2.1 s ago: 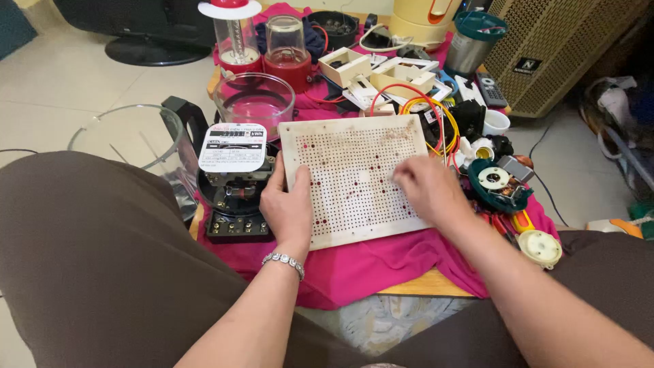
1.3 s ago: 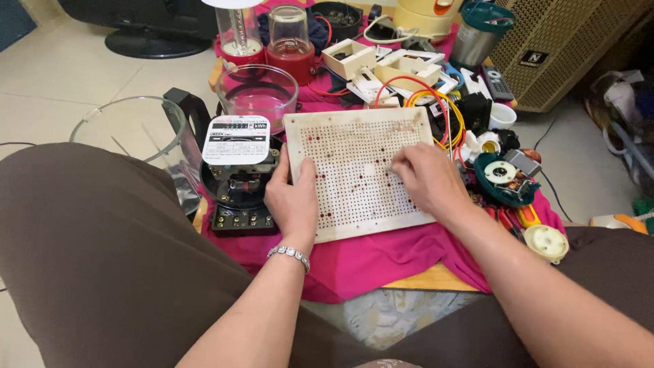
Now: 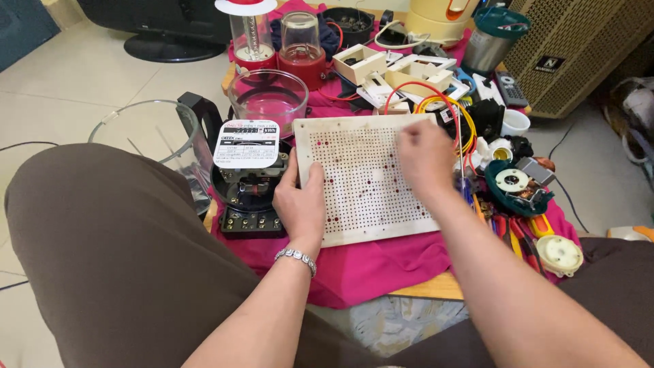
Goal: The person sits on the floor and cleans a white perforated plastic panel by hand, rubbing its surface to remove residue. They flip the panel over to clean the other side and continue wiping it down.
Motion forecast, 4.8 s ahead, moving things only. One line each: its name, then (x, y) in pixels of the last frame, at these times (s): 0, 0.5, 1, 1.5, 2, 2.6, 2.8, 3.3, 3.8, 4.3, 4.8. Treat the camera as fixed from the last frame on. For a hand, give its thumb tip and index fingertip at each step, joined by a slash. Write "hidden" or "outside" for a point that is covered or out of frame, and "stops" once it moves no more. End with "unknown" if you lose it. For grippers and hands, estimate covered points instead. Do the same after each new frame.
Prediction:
small white cleaning wad: hidden hidden hidden hidden hidden (349, 127) (352, 132) (342, 133) (346, 145) (359, 164) (367, 189)
right hand: (405, 137)/(406, 137) (402, 125)/(403, 127) (367, 128)/(366, 128) (352, 135)/(352, 134) (344, 131)/(344, 130) (356, 128)/(354, 126) (360, 133)/(356, 130) (349, 132)/(349, 127) (354, 134)/(353, 140) (365, 159)/(364, 157) (374, 180)/(372, 183)

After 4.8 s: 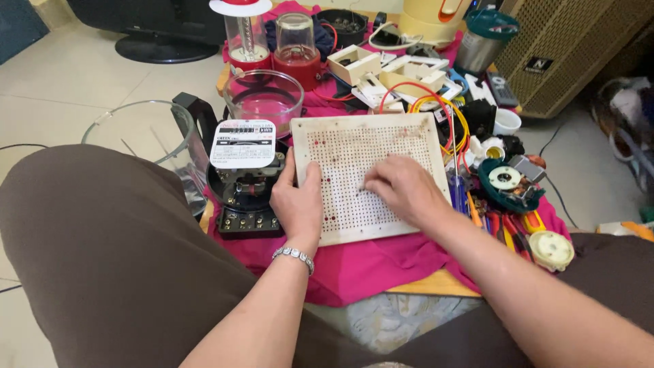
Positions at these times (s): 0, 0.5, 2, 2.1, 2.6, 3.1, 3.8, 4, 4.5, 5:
small white cleaning wad: (362, 188) (377, 189) (394, 163) (397, 187) hidden hidden (365, 180) (365, 165) (350, 172) (335, 186)
right hand: (369, 179)/(367, 182) (387, 188)/(383, 186) (400, 161)/(400, 159) (404, 185)/(404, 186) (396, 202)/(398, 202) (401, 198)/(403, 198) (372, 180)/(374, 177) (370, 165)/(372, 164) (357, 168)/(353, 170) (341, 187)/(343, 185)

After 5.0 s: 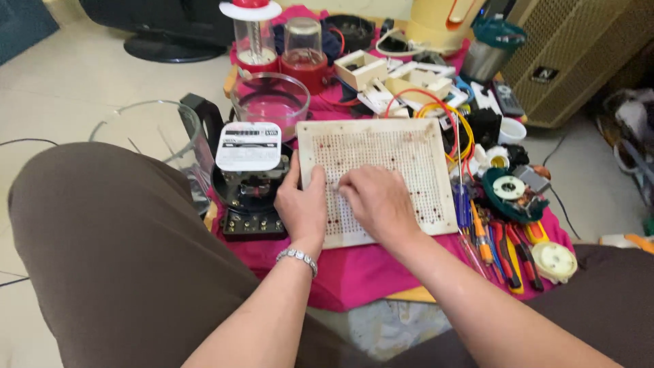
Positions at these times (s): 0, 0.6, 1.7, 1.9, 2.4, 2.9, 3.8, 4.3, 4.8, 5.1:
small white cleaning wad: (337, 188) (340, 220) hidden hidden hidden (444, 208) (396, 201) (367, 196) (350, 215) (335, 236)
right hand: (343, 189)/(345, 187) (344, 220)/(344, 215) (408, 206)/(409, 205) (396, 205)/(395, 204) (367, 213)/(367, 211) (452, 213)/(456, 212) (420, 229)/(422, 227) (376, 197)/(376, 196) (354, 214)/(354, 211) (341, 238)/(342, 233)

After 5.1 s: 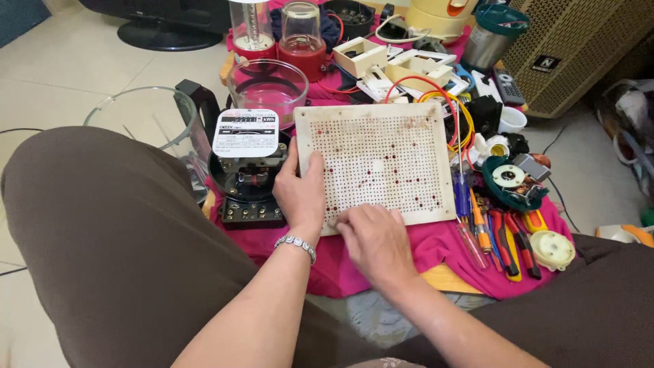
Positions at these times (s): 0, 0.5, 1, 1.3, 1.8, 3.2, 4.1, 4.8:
small white cleaning wad: (334, 224) (339, 223) (349, 232) (355, 237) hidden hidden hidden (313, 107)
left hand: (318, 152)/(296, 136) (321, 154)/(299, 138) (323, 152)/(300, 136) (321, 157)/(304, 138) (301, 151)/(299, 136) (291, 144)/(295, 136) (297, 144)/(296, 136) (300, 147)/(298, 138)
right hand: (340, 227)/(341, 221) (343, 225)/(344, 222) (455, 218)/(457, 220) (362, 241)/(365, 238) (349, 198)/(349, 195) (379, 125)/(380, 127) (385, 114)/(386, 113) (319, 112)/(322, 114)

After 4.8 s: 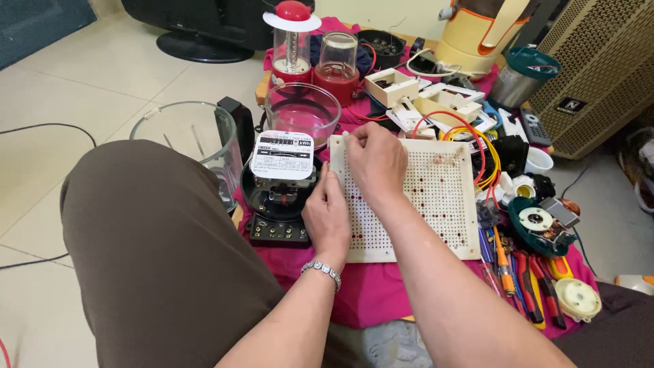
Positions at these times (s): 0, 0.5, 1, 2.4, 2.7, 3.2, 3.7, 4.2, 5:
small white cleaning wad: (345, 135) (338, 140) (330, 141) (339, 208) hidden hidden hidden (472, 162) (464, 174)
left hand: (333, 175)/(329, 164) (327, 174)/(328, 165) (322, 174)/(330, 165) (318, 179)/(329, 167) (335, 186)/(330, 170) (338, 186)/(330, 169) (352, 181)/(336, 163) (356, 174)/(332, 163) (355, 173)/(329, 165)
right hand: (351, 141)/(353, 142) (345, 141)/(348, 140) (336, 147)/(337, 144) (345, 210)/(347, 207) (357, 257)/(359, 255) (391, 248)/(391, 250) (445, 238)/(446, 235) (474, 166)/(479, 168) (468, 179)/(470, 183)

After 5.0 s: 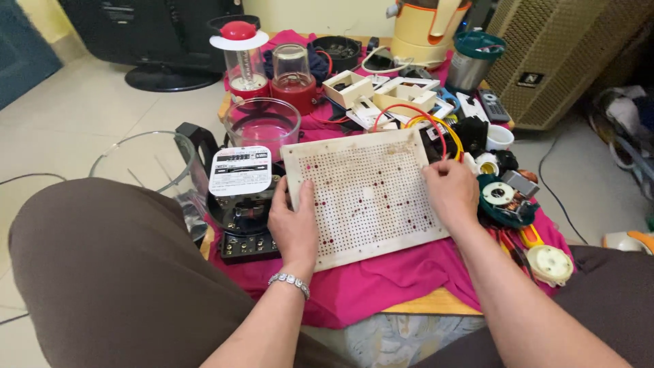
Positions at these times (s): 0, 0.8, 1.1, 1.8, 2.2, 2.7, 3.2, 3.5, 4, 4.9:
white perforated plastic panel: (366, 197) (411, 162) (396, 202) (364, 204) (366, 194) (360, 195) (362, 194) (368, 197) stops
small white cleaning wad: (423, 167) (455, 167) (470, 167) (398, 132) (435, 121) (343, 141) (324, 147) (376, 115) (387, 130) (425, 123)
left hand: (312, 181)/(288, 177) (251, 170)/(297, 149) (312, 205)/(307, 178) (290, 168)/(304, 158) (296, 168)/(303, 164) (291, 173)/(305, 181) (296, 174)/(308, 187) stops
right hand: (427, 171)/(431, 174) (501, 135)/(505, 133) (481, 166)/(476, 164) (404, 137)/(400, 129) (443, 121)/(445, 119) (355, 135)/(355, 141) (327, 148)/(332, 153) (382, 116)/(379, 110) (393, 136)/(398, 125) (429, 129)/(420, 121)

